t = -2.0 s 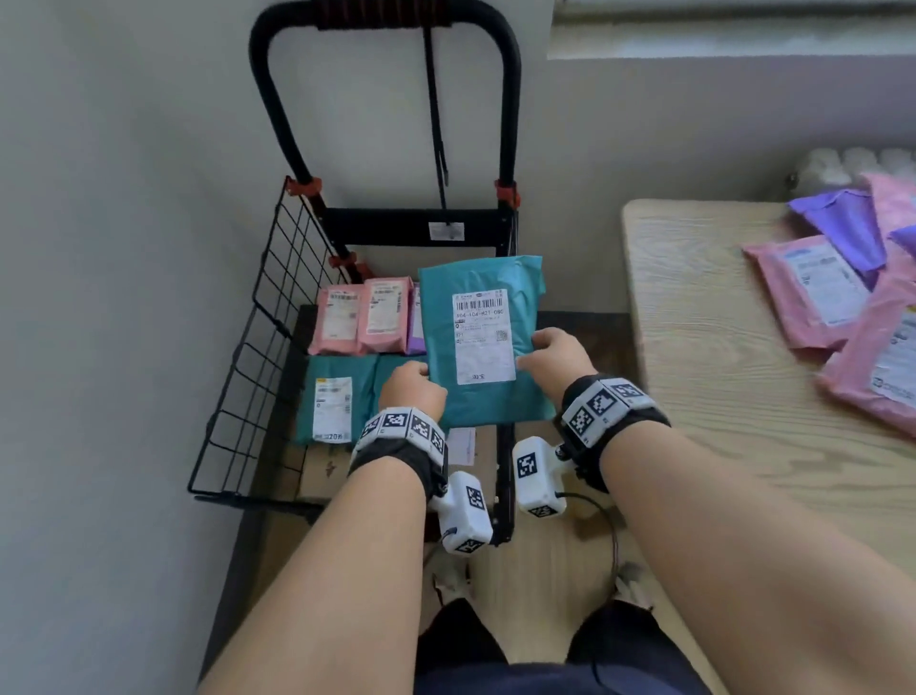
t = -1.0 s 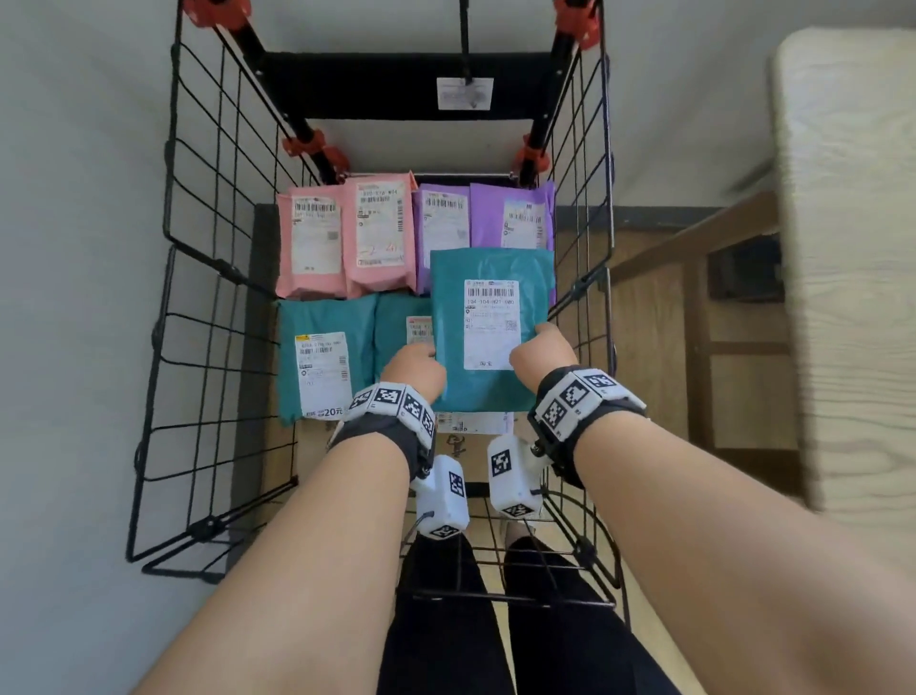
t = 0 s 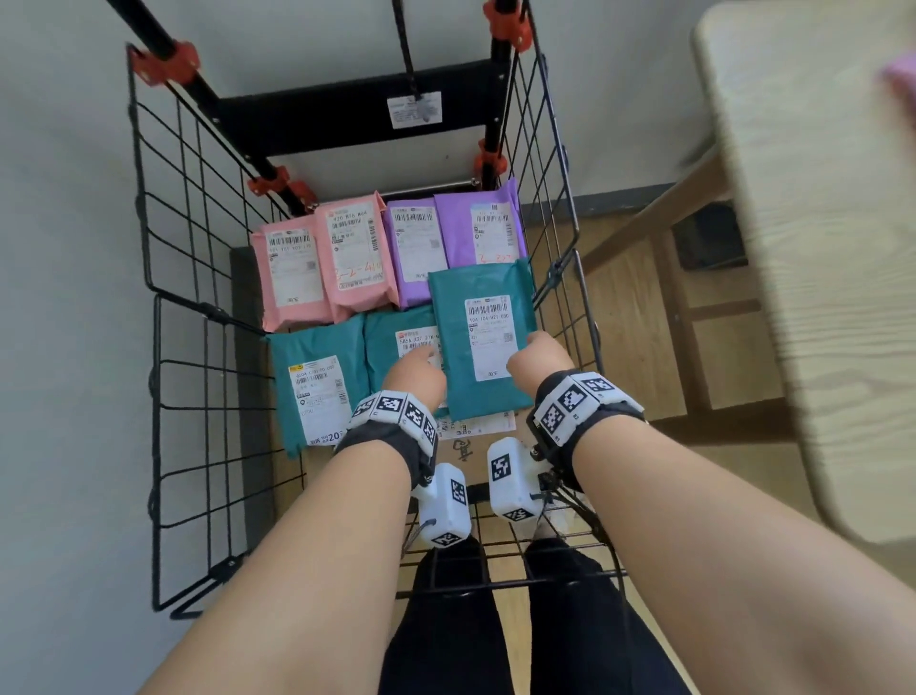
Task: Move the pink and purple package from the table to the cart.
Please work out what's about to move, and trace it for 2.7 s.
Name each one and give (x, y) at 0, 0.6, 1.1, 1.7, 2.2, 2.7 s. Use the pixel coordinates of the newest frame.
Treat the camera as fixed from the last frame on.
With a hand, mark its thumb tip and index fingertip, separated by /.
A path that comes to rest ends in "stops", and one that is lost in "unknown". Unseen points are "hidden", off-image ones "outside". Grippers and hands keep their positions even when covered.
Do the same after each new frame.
left hand: (424, 368)/(432, 346) (514, 355)/(515, 312) (857, 299)/(811, 280) outside outside outside
right hand: (521, 362)/(522, 349) (670, 315)/(644, 282) outside outside outside outside

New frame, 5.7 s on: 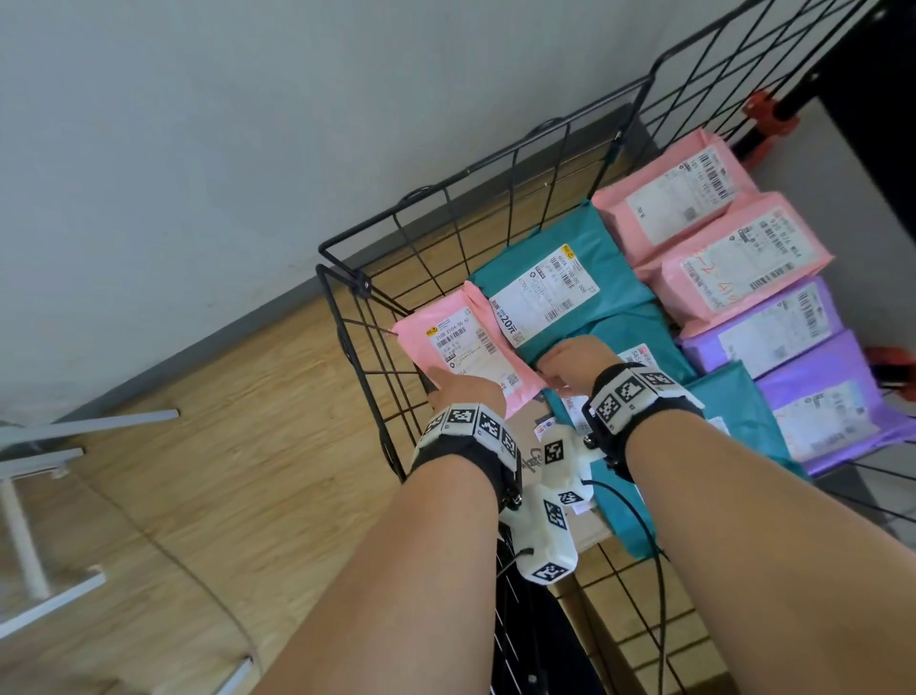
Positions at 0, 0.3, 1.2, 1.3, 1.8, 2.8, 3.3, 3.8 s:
pink package with yellow-tagged label: (465, 348) (464, 334) (448, 316) (462, 324) stops
left hand: (479, 390)/(435, 373) (471, 385)/(437, 354) (528, 393)/(474, 343) (547, 415)/(508, 366) (688, 598)/(694, 487) outside outside outside
right hand: (546, 364)/(539, 362) (538, 383)/(535, 374) (609, 397)/(607, 380) (646, 421)/(642, 399) outside outside outside outside

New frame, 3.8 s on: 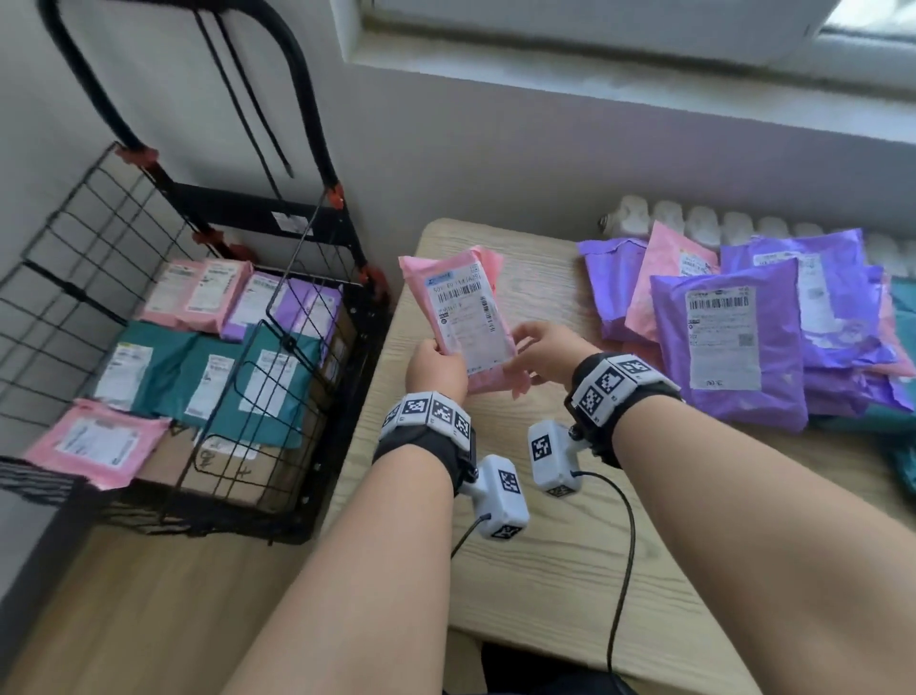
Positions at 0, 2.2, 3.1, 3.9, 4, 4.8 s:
pink package with blue-striped label: (465, 320) (222, 458) (201, 455) stops
pile of purple and pink packages: (809, 304) (809, 304) (809, 304) (809, 304) (809, 304) (718, 321)
left hand: (454, 353)/(456, 348) (151, 452)/(159, 464) (151, 352)/(159, 344) (563, 362)/(556, 345) (606, 367)/(594, 350) (745, 334)/(697, 294)
right hand: (510, 376)/(506, 355) (188, 410)/(185, 422) (253, 320)/(257, 321) (681, 371)/(676, 355) (720, 367)/(723, 350) (821, 327)/(878, 300)

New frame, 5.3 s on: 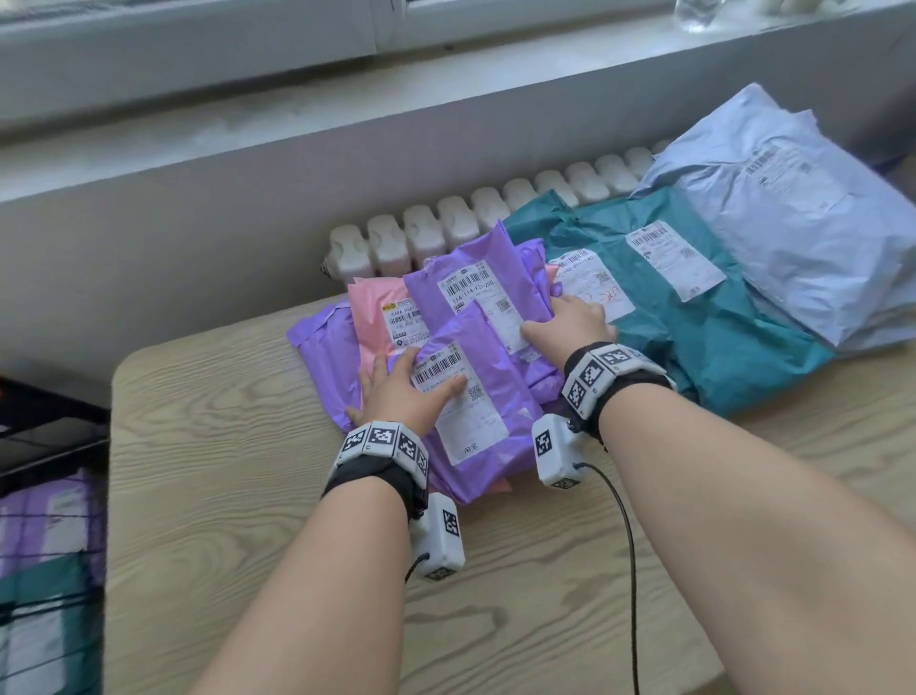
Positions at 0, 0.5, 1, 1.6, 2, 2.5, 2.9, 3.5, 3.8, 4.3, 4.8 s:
purple package: (465, 401) (415, 517) (322, 689) outside outside outside outside outside outside outside outside
salmon-pink package: (386, 315) (336, 405) (249, 531) (216, 604) stops
pile of purple and pink packages: (487, 308) (452, 389) (405, 487) (458, 503) stops
left hand: (464, 377)/(415, 345) (412, 489)/(366, 441) (303, 659)/(271, 575) outside/(214, 680) outside outside outside outside outside outside outside
right hand: (532, 329)/(542, 321) (486, 446)/(496, 431) (427, 594)/(456, 552) outside/(414, 651) outside/(415, 674) outside outside outside outside outside outside

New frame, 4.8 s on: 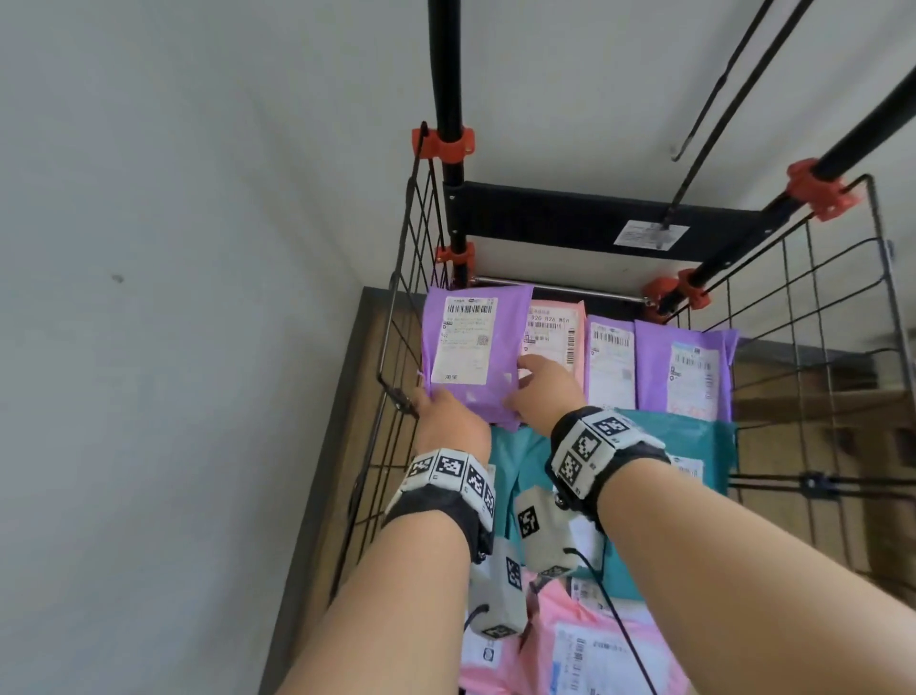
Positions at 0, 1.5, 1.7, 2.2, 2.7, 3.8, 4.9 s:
salmon-pink package: outside outside outside outside outside outside (750, 465)
left hand: (458, 416)/(450, 393) outside outside outside outside outside (644, 610)/(630, 539)
right hand: (515, 396)/(505, 369) outside outside outside outside outside (895, 558)/(841, 505)

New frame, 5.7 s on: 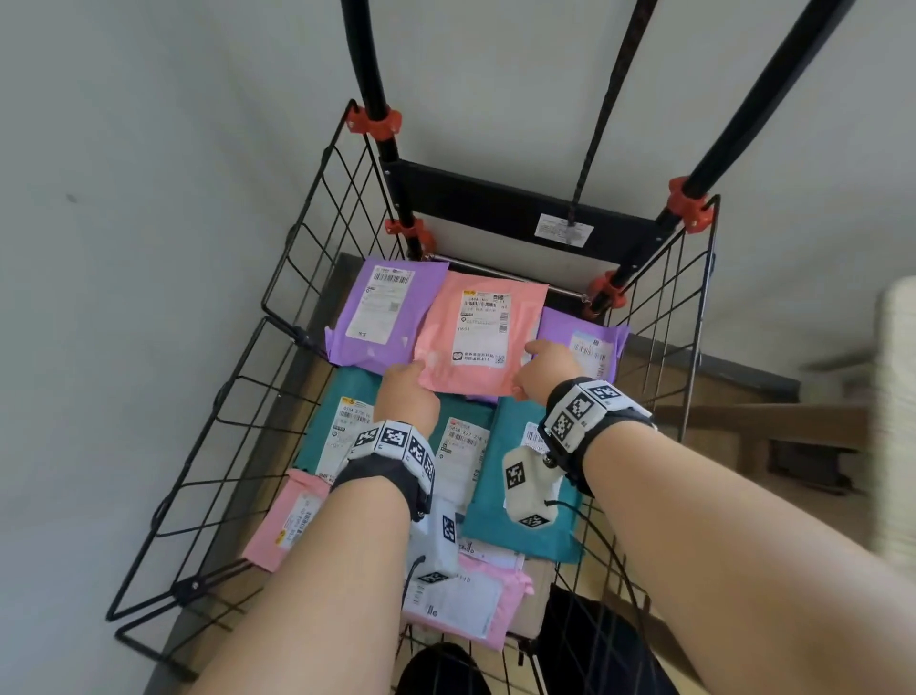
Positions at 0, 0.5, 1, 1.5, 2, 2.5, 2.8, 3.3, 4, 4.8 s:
small pink package: outside outside outside outside outside outside outside outside (547, 396) (570, 344)
left hand: (416, 391)/(423, 370) (404, 390)/(412, 360) (510, 469)/(547, 403) outside outside outside outside outside (456, 454)/(476, 428) (514, 370)/(536, 342)
right hand: (529, 388)/(528, 353) (544, 402)/(547, 389) (722, 527)/(692, 487) outside outside outside outside outside (574, 457)/(601, 463) (594, 397)/(598, 393)

